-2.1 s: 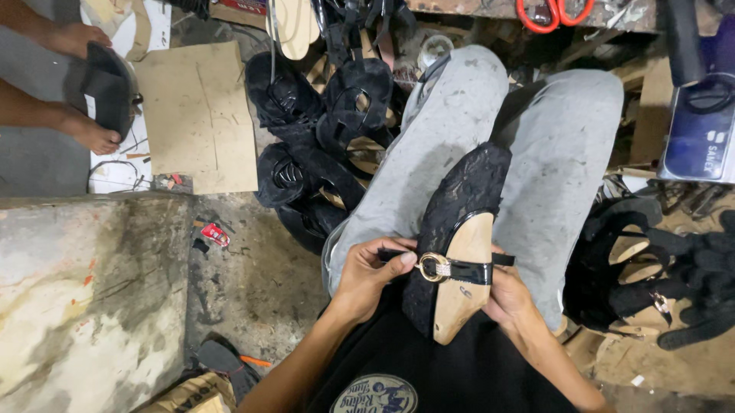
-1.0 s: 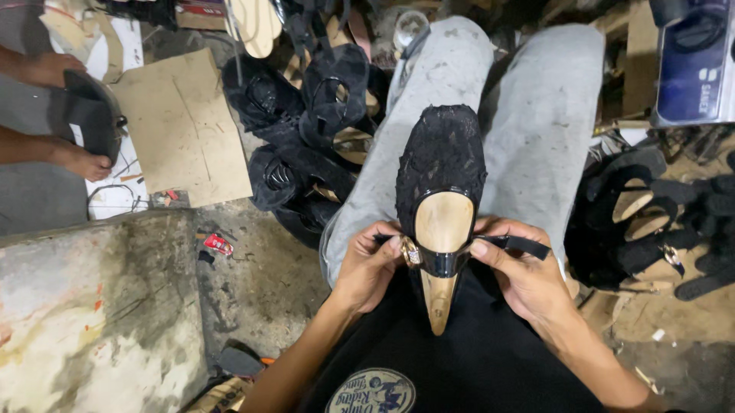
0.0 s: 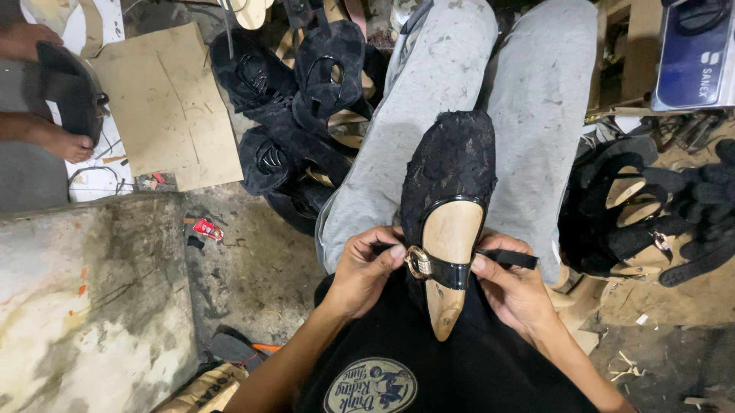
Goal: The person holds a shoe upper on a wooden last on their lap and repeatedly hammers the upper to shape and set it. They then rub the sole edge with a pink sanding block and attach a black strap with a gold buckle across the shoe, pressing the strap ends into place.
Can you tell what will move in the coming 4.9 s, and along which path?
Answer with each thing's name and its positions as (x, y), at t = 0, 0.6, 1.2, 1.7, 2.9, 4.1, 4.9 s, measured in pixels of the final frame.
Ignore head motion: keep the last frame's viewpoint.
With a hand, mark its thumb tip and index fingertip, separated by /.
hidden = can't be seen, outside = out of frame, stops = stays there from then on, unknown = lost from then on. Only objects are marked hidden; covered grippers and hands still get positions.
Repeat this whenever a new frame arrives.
black lace shoe on wooden last: (449, 221) (453, 221) (406, 233) (419, 257) outside outside (507, 3)
black strap with gold buckle: (442, 271) (445, 268) (409, 283) (414, 307) (495, 9) (483, 11) outside
left hand: (398, 251)/(398, 250) (399, 250)/(398, 247) (407, 236)/(415, 211) (402, 229)/(426, 240) (468, 40)/outside (480, 30)/outside (476, 47)/outside
right hand: (476, 263)/(480, 257) (476, 261)/(479, 256) (466, 263)/(464, 257) (490, 283)/(474, 267) (479, 33)/outside (489, 24)/(493, 0) (494, 23)/outside

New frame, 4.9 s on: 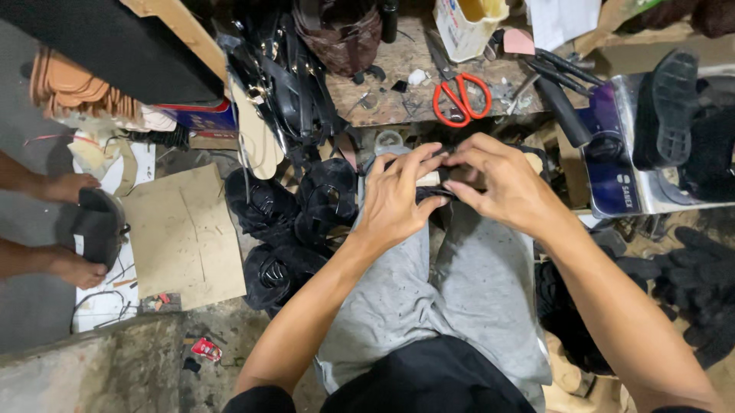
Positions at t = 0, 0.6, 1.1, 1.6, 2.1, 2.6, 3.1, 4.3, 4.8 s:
black strap with gold buckle: (444, 176) (442, 168) (444, 176) (444, 180) (441, 182) (440, 183) (445, 177) (436, 188) (436, 189)
right hand: (453, 191)/(448, 166) (454, 177)/(456, 165) (459, 188)/(455, 177) (455, 196)/(449, 185) (450, 195)/(447, 182) (457, 193)/(452, 183) (470, 195)/(469, 176) (445, 187)/(449, 179) (448, 195)/(447, 184)

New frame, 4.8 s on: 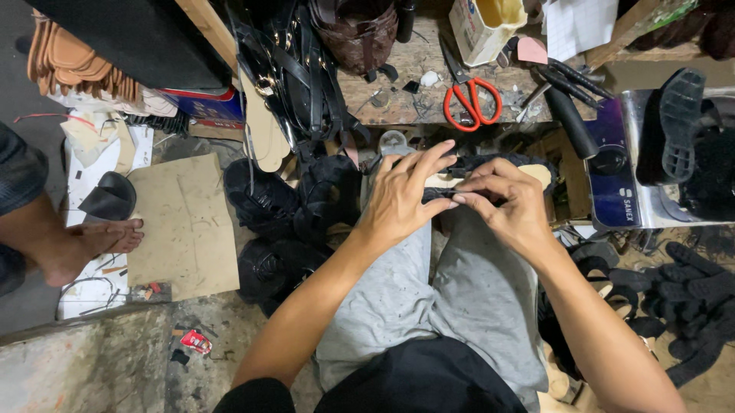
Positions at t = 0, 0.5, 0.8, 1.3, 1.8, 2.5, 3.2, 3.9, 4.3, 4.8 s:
left hand: (450, 206)/(448, 142) (453, 207)/(450, 142) (453, 205)/(449, 146) (451, 208)/(447, 151) (449, 211)/(445, 151) (447, 214)/(446, 154) (446, 214)/(446, 154) (447, 212)/(449, 166) stops
right hand: (460, 197)/(461, 186) (459, 192)/(461, 183) (473, 192)/(475, 171) (468, 189)/(464, 175) (465, 193)/(461, 182) (461, 205)/(458, 191) (464, 191)/(465, 182) (459, 200)/(458, 188) (458, 204)/(454, 187) (460, 195)/(459, 181)

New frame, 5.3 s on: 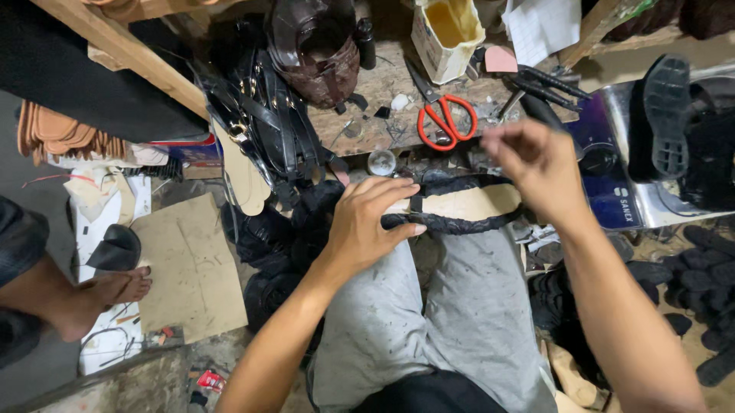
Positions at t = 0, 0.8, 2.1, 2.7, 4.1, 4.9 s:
black lace shoe on wooden last: (442, 204) (432, 197) (437, 216) (432, 177) (386, 150) (319, 198)
black strap with gold buckle: (416, 203) (415, 199) (419, 220) hidden (404, 167) (326, 225)
left hand: (421, 231)/(413, 188) (418, 223)/(411, 178) (420, 249)/(407, 196) (388, 212)/(375, 176) (356, 197)/(375, 177) (342, 216)/(358, 214)
right hand: (489, 150)/(484, 139) (428, 216)/(426, 194) (431, 235)/(424, 221) (490, 213)/(495, 204) (478, 231)/(477, 224) (474, 235)/(473, 227)

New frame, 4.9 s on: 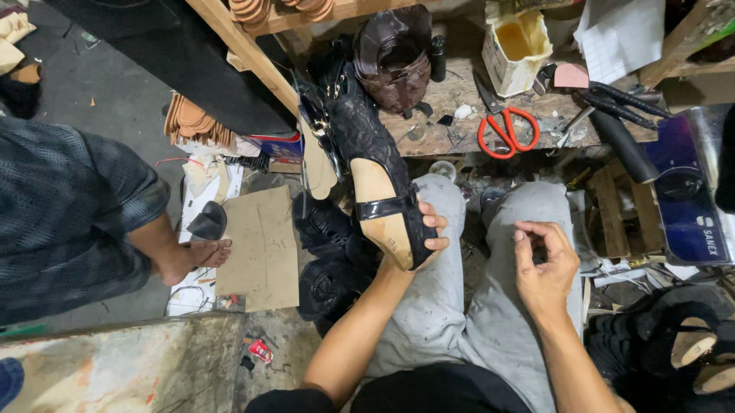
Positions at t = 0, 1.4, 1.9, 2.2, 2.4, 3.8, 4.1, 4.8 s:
black lace shoe on wooden last: (380, 184) (509, 157) (511, 158) (507, 157) (512, 157) (404, 190) stops
black strap with gold buckle: (382, 208) (533, 170) (532, 173) (531, 170) (531, 172) (394, 222) stops
left hand: (398, 203)/(412, 201) (482, 183)/(480, 189) (480, 185)/(480, 185) (480, 182)/(483, 182) (479, 186)/(478, 189) (440, 206)/(440, 215) stops
right hand: (521, 232)/(521, 225) (568, 174)/(533, 158) (564, 180)/(534, 160) (565, 177)/(531, 155) (568, 178)/(533, 156) (546, 189)/(506, 168) stops

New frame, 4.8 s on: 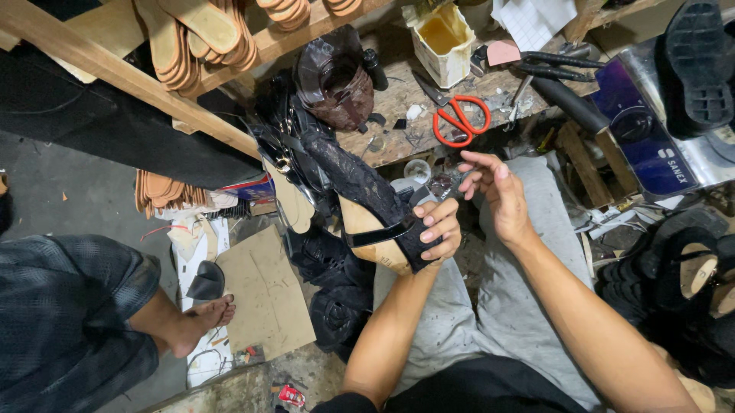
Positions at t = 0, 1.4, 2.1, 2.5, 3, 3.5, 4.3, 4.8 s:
black lace shoe on wooden last: (372, 205) (460, 215) (427, 309) stops
black strap with gold buckle: (376, 235) (490, 234) (465, 331) (465, 333) (467, 259) (479, 239) (462, 242) (461, 244)
left hand: (414, 208)/(416, 216) (431, 250)/(426, 227) (426, 348)/(429, 335) (416, 356)/(421, 351) (395, 281)/(389, 256) (415, 254)/(401, 228) (397, 255)/(394, 240) (388, 254)/(392, 240)
right hand: (504, 166)/(466, 155) (505, 239)/(491, 218) (491, 327)/(498, 320) (513, 314)/(521, 314) (539, 245)/(539, 240) (557, 237)/(555, 236) (547, 233)/(543, 235) (548, 227)/(542, 234)

